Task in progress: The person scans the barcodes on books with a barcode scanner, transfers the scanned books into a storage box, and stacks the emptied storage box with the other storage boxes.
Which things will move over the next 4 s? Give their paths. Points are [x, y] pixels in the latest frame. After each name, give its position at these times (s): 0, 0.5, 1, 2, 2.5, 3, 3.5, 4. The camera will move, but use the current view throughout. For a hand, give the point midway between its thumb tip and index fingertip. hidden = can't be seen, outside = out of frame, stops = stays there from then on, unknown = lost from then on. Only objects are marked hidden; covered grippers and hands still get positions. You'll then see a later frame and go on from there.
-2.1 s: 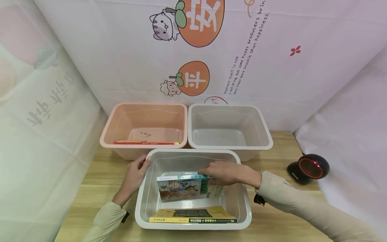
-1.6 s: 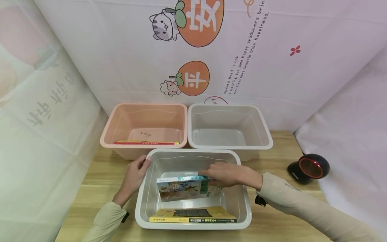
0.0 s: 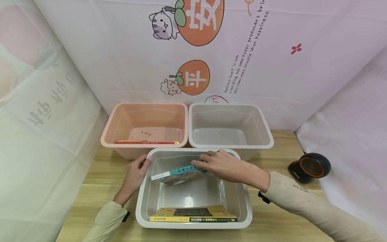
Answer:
teal illustrated storybook: [183, 175] [183, 171] [183, 168] [193, 149] [204, 141] [224, 129] [243, 121] [271, 111]
right hand: [203, 165] [204, 161] [206, 159] [221, 139] [230, 130] [246, 119] [267, 109] [294, 100]

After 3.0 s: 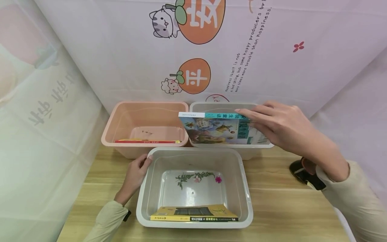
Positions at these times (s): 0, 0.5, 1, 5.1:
teal illustrated storybook: [225, 128] [245, 120] [273, 110] hidden
right hand: [247, 118] [269, 108] [296, 99] unknown

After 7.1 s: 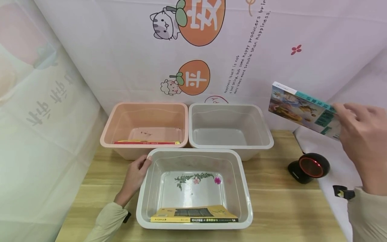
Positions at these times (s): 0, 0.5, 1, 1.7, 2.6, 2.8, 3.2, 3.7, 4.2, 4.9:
teal illustrated storybook: [307, 111] [287, 107] [264, 101] [219, 95] [179, 95] [170, 97] [155, 101] [138, 125] [145, 140] [152, 135]
right hand: [347, 107] [325, 103] [297, 96] [246, 90] [205, 90] [197, 92] [182, 96] [158, 117] [155, 140] [164, 138]

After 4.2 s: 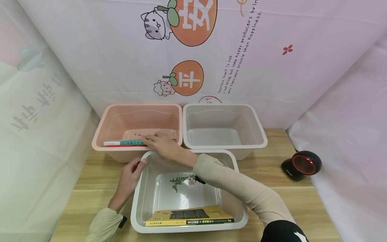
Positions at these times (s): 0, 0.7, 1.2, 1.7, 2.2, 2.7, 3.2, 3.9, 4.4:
teal illustrated storybook: [138, 143] [146, 137] stops
right hand: [149, 142] [158, 140] [157, 138] [160, 137] [167, 139] [173, 159] [174, 190] [195, 221] [199, 227]

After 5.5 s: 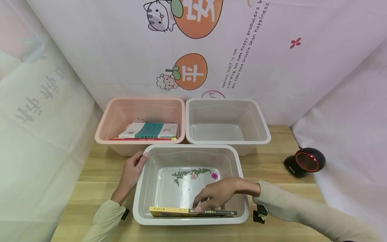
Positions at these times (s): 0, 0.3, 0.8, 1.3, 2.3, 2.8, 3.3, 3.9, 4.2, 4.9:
yellow and black book: [193, 212] [193, 210] [188, 203] [187, 190] [184, 169] [186, 161] [193, 145] [208, 122] [226, 113] [267, 98]
right hand: [199, 211] [205, 211] [212, 198] [211, 177] [216, 158] [219, 154] [228, 144] [246, 124] [261, 111] [300, 96]

